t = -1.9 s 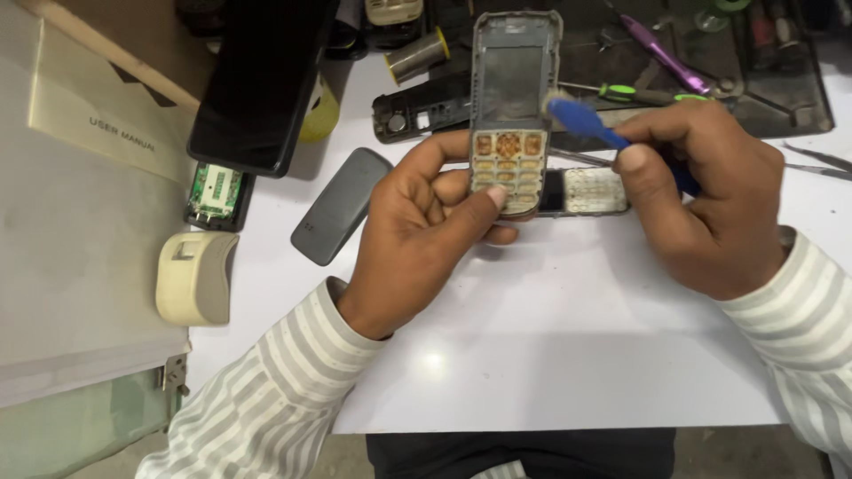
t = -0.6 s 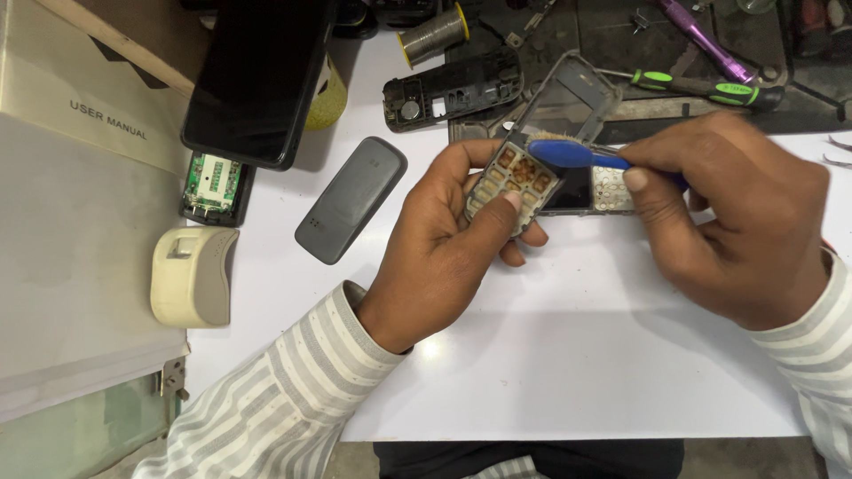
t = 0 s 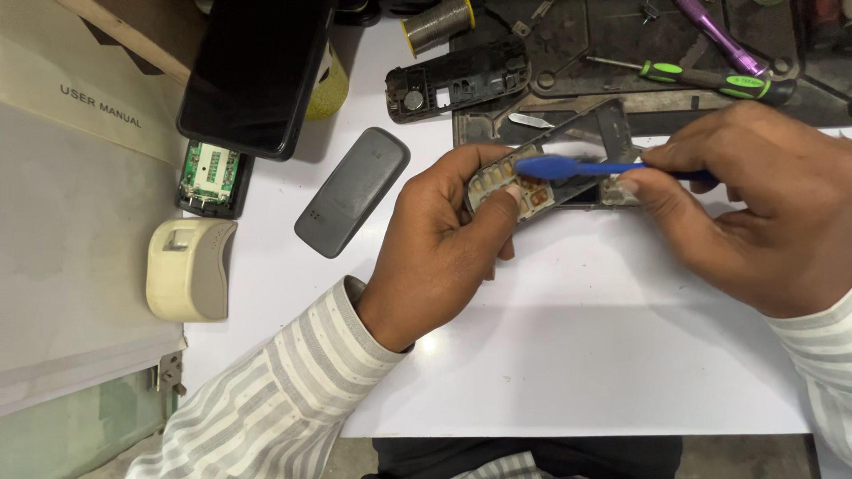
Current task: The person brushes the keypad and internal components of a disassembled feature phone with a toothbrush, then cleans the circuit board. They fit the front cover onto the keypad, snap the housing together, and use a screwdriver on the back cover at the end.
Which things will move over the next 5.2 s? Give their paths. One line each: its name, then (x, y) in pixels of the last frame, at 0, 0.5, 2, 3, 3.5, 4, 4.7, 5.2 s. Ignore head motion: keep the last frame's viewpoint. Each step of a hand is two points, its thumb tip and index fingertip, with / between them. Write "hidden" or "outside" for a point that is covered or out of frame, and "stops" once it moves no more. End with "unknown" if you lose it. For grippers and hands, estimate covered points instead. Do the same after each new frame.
gray phone front cover with keypad: (554, 154) (504, 184) (450, 153) (474, 125) (464, 130) (474, 133) (508, 152) (490, 150)
blue toothbrush: (618, 168) (565, 206) (512, 192) (575, 153) (555, 169) (572, 137) (599, 120) (578, 146)
left hand: (512, 194)/(527, 168) (467, 221)/(483, 191) (446, 194)/(464, 173) (471, 175)/(491, 152) (460, 177)/(477, 152) (464, 185)/(482, 153) (489, 201)/(513, 171) (476, 198)/(496, 164)
right hand: (628, 173)/(660, 155) (571, 207)/(600, 196) (518, 194)/(538, 185) (585, 164)/(619, 154) (567, 173)/(597, 165) (583, 148)/(610, 142) (603, 134)/(636, 131) (590, 154)/(621, 152)

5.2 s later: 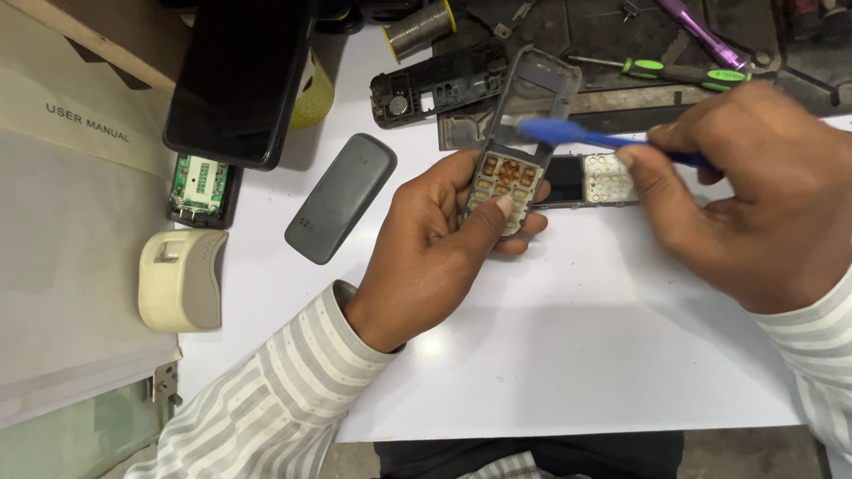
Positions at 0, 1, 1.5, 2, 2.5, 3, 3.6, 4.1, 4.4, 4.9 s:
gray phone front cover with keypad: (518, 148) (465, 162) (479, 168) (531, 243) (550, 208) (483, 155) (454, 167) (443, 170) (420, 168) (432, 124)
blue toothbrush: (618, 142) (598, 139) (608, 146) (665, 186) (655, 191) (633, 160) (539, 222) (538, 204) (517, 237) (580, 176)
left hand: (504, 200)/(524, 163) (468, 197)/(478, 135) (455, 163)/(478, 138) (511, 189)/(517, 210) (551, 263)/(528, 173) (451, 151)/(511, 142) (422, 149)/(470, 127) (399, 141)/(480, 151) (375, 140)/(456, 140) (450, 180)/(433, 80)
right hand: (630, 151)/(669, 148) (615, 149)/(632, 141) (623, 159)/(645, 153) (597, 192)/(613, 166) (607, 201)/(607, 216) (638, 163)/(615, 180) (553, 227)/(564, 214) (550, 211)/(561, 196) (530, 244)/(538, 231) (593, 181)/(604, 175)

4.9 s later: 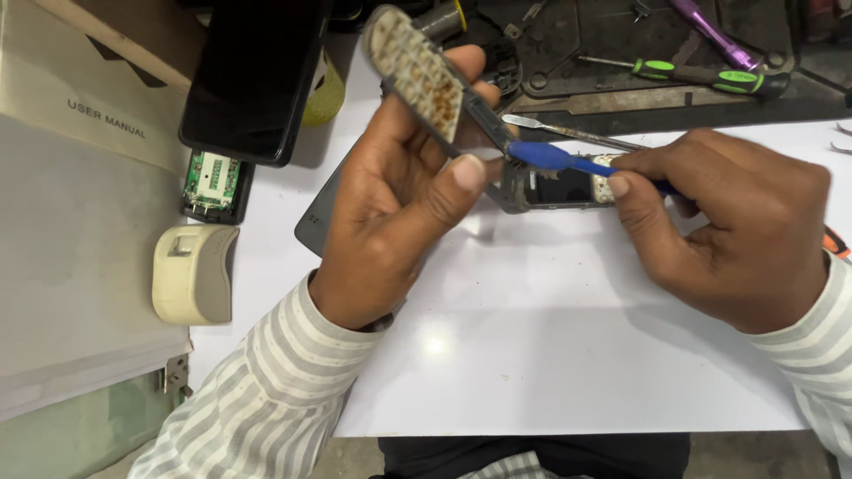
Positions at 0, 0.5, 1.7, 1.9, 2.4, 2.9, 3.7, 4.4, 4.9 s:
gray phone front cover with keypad: (454, 117) (445, 104) (453, 112) (487, 148) (494, 195) (459, 169) (458, 162) stops
blue toothbrush: (603, 170) (607, 203) (619, 176) (686, 141) (668, 178) (638, 175) (620, 184) (613, 201) (609, 209)
left hand: (473, 172)/(455, 73) (471, 166)/(452, 55) (484, 180)/(463, 57) (515, 215)/(499, 86) (531, 264)/(527, 141) (526, 237)/(504, 110) (531, 232)/(504, 107) (524, 232)/(500, 107) (522, 230)/(498, 103)
right hand: (616, 176)/(628, 170) (612, 208)/(623, 201) (633, 186)/(647, 169) (677, 162)/(656, 160) (616, 207)/(601, 221) (653, 187)/(607, 211) (615, 201)/(616, 193) (614, 210)/(618, 190) (614, 215)/(615, 195)

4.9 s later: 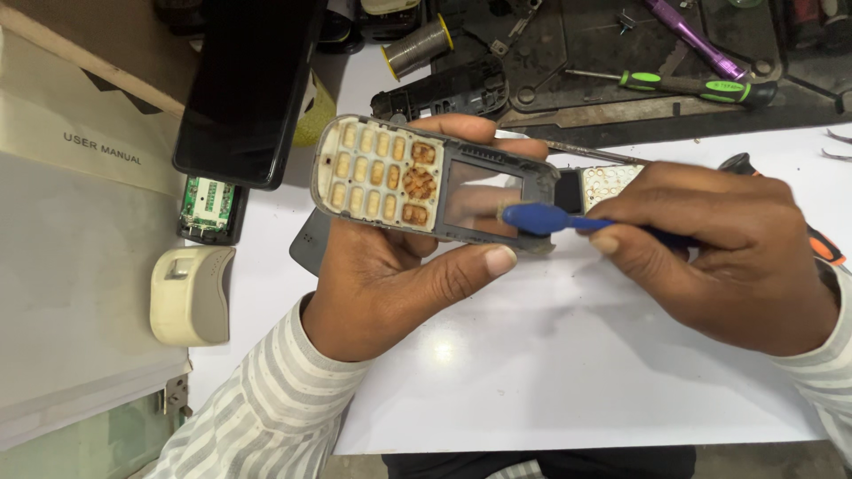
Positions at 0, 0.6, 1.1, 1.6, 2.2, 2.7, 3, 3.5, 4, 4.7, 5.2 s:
gray phone front cover with keypad: (435, 185) (439, 195) (445, 222) (517, 239) (514, 242) (483, 223) (487, 230) (484, 234) (529, 238) (463, 208) (443, 184)
blue toothbrush: (596, 224) (611, 200) (668, 152) (669, 221) (671, 222) (606, 175) (595, 176) (592, 183) (688, 156) (623, 198) (607, 214)
left hand: (503, 252)/(477, 127) (510, 263)/(488, 130) (514, 278)/(486, 171) (525, 291)/(553, 184) (537, 288)/(533, 176) (522, 239)/(468, 155) (512, 242)/(490, 148) (522, 253)/(494, 156) (561, 311)/(534, 146) (544, 274)/(522, 167) (517, 252)/(489, 121)
right hand: (601, 230)/(602, 210) (608, 217)/(613, 195) (666, 177)/(647, 175) (609, 229)/(604, 207) (623, 217)/(625, 182) (609, 187)/(613, 169) (608, 191)/(597, 161) (601, 194)/(596, 167) (625, 196)/(610, 203) (639, 209)/(602, 233) (623, 226)/(603, 247)

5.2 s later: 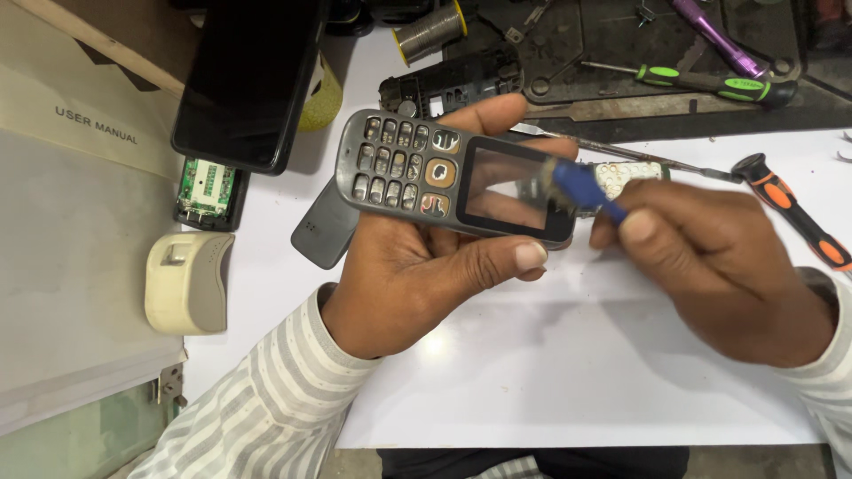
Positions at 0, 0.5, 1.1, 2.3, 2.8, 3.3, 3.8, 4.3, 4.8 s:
blue toothbrush: (616, 213) (619, 223) (622, 210) (649, 176) (621, 206) (618, 205) (674, 141) (608, 223) (606, 219)
left hand: (530, 250)/(504, 115) (528, 251)/(505, 110) (531, 255)/(517, 126) (529, 247)/(518, 127) (529, 234)/(508, 122) (529, 238)/(512, 119) (530, 266)/(521, 138) (518, 243)/(509, 129) (519, 245)/(505, 138)
right hand: (633, 226)/(610, 246) (631, 226)/(618, 240) (624, 229)/(617, 236) (655, 187)/(632, 197) (629, 211)/(620, 219) (627, 210)/(625, 218) (683, 162)/(649, 173) (623, 227)/(613, 219) (620, 218)/(611, 210)

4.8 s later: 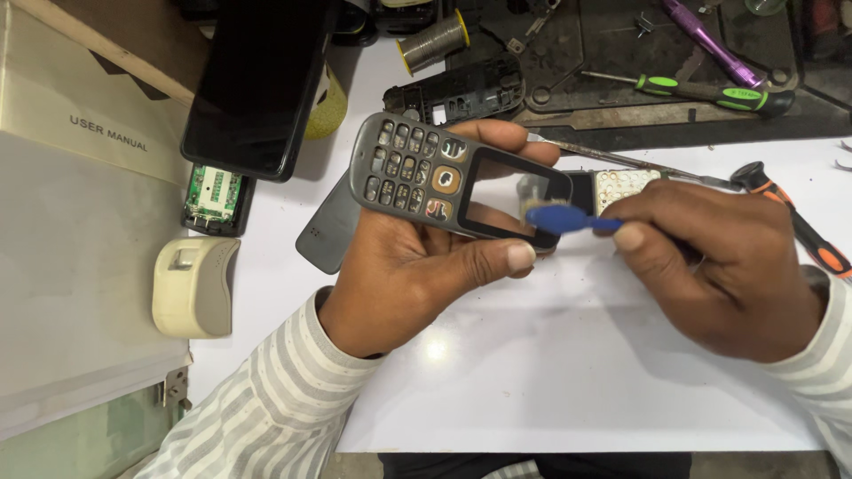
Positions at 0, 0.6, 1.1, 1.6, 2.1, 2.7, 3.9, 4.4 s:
gray phone front cover with keypad: (461, 182) (451, 171) (518, 164) (480, 209) (451, 184) (454, 187) (449, 186) (445, 186)
blue toothbrush: (610, 225) (641, 191) (642, 223) (633, 219) (596, 247) (611, 209) (596, 230) (597, 229)
left hand: (523, 251)/(509, 146) (515, 225)/(494, 161) (549, 250)/(547, 171) (549, 288)/(542, 168) (532, 264)/(518, 136) (532, 270)/(524, 142) (520, 266)/(507, 149) (521, 266)/(512, 134)
right hand: (623, 224)/(615, 216) (630, 216)/(626, 190) (607, 240)/(602, 226) (627, 240)/(603, 220) (598, 260)/(576, 240) (610, 216)/(610, 190) (592, 249)/(581, 218) (595, 247)/(587, 218)

